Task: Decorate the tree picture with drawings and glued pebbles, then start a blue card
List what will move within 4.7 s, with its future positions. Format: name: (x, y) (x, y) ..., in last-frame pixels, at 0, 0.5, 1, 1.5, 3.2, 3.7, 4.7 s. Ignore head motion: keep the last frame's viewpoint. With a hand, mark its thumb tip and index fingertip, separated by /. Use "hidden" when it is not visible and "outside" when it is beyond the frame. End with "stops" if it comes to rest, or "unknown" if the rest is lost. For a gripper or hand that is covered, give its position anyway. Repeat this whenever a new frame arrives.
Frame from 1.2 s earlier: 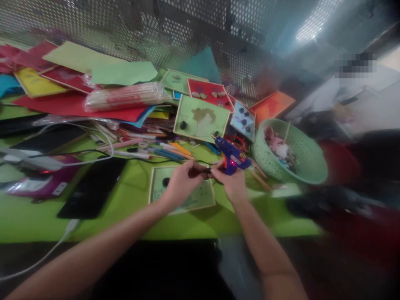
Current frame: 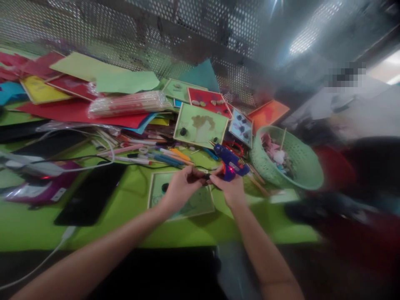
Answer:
dark pebble: (206, 177) (207, 177) (207, 176) (207, 176) (207, 175) (207, 175) (194, 174)

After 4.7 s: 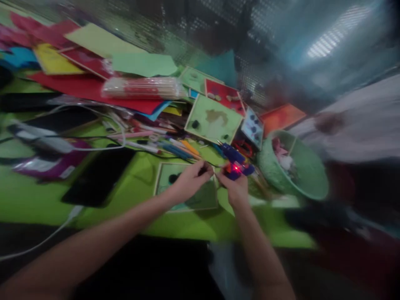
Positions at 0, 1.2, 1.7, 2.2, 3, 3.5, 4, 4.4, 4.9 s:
blue hot glue gun: (236, 160) (241, 159) (237, 161) (240, 160) (244, 160) (234, 165) stops
dark pebble: (204, 168) (213, 167) (214, 170) (216, 170) (207, 157) (201, 153) stops
left hand: (213, 171)/(210, 175) (216, 170)/(214, 159) (218, 176)/(213, 168) (217, 176)/(214, 168) (210, 163)/(207, 153) (206, 159)/(201, 149) stops
right hand: (216, 173)/(224, 169) (222, 170)/(228, 166) (218, 172)/(225, 166) (220, 172)/(225, 166) (231, 170)/(229, 166) (228, 174)/(223, 173) (226, 175)/(223, 178) stops

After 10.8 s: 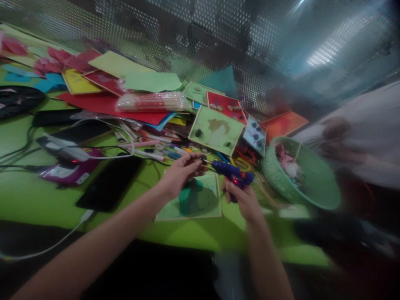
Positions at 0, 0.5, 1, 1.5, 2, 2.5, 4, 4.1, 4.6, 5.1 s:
blue hot glue gun: (234, 173) (234, 174) (237, 173) (253, 170) (255, 171) (256, 171) (254, 169) (257, 167) (280, 203) (274, 211)
dark pebble: (202, 157) (202, 157) (202, 157) (202, 173) (200, 184) stops
left hand: (203, 162)/(201, 157) (204, 162)/(203, 156) (203, 161)/(201, 157) (204, 180)/(206, 173) (202, 188)/(202, 185) (202, 188)/(198, 186) (194, 196)/(203, 193) (195, 197)/(203, 194) (193, 199)/(203, 191) (177, 216)/(184, 212)
right hand: (227, 183)/(225, 189) (227, 183)/(225, 188) (231, 183)/(228, 189) (251, 179)/(242, 187) (253, 179)/(243, 188) (253, 179)/(243, 188) (250, 177)/(241, 184) (255, 175)/(244, 181) (280, 204)/(266, 207) (274, 209)/(266, 223)

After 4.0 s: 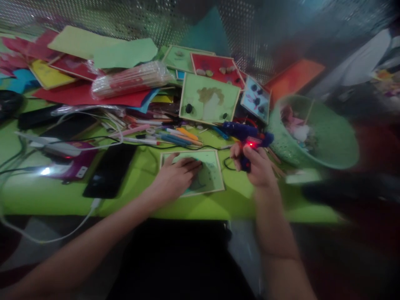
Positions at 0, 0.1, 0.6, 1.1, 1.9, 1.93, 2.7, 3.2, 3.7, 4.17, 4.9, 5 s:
blue hot glue gun: (249, 135) (253, 133) (284, 170) (279, 178) (274, 178) stops
left hand: (193, 175)/(203, 170) (195, 175)/(203, 171) (191, 177)/(200, 168) (178, 195)/(185, 190) (164, 199)/(177, 197) (164, 198)/(176, 196) (167, 191)/(167, 193) (163, 161)/(166, 152) (151, 134)/(154, 127) (196, 133)/(198, 125) (196, 133)/(197, 131) (196, 134)/(198, 131)
right hand: (245, 144)/(238, 155) (251, 142)/(240, 151) (285, 170)/(270, 176) (279, 176)/(271, 190) (231, 188)/(235, 188) (227, 189)/(231, 188) (234, 183)/(231, 183) (241, 182)/(239, 187) (238, 191)/(242, 194) (243, 190)/(239, 195) stops

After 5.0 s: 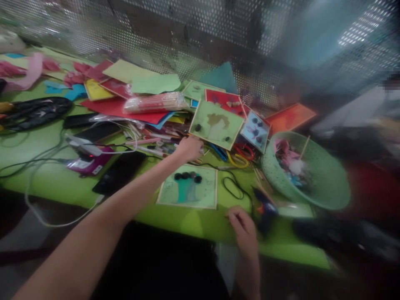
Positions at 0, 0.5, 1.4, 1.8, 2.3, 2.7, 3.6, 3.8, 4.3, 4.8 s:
small pale pebble: hidden (201, 150) (199, 143) (198, 143) (203, 147) (203, 149) stops
left hand: (199, 152)/(201, 150) (198, 152)/(203, 152) (199, 144)/(198, 142) (199, 145)/(202, 143) (202, 147)/(206, 148) (203, 149)/(207, 150) (202, 149)/(203, 153) stops
right hand: (230, 213)/(228, 220) (228, 211)/(227, 218) (203, 149)/(205, 143) (199, 143)/(203, 145) (203, 150)/(205, 155) (203, 152)/(204, 157) (202, 154)/(203, 159) (202, 154)/(202, 159) (201, 152)/(201, 159) (203, 154)/(204, 161)

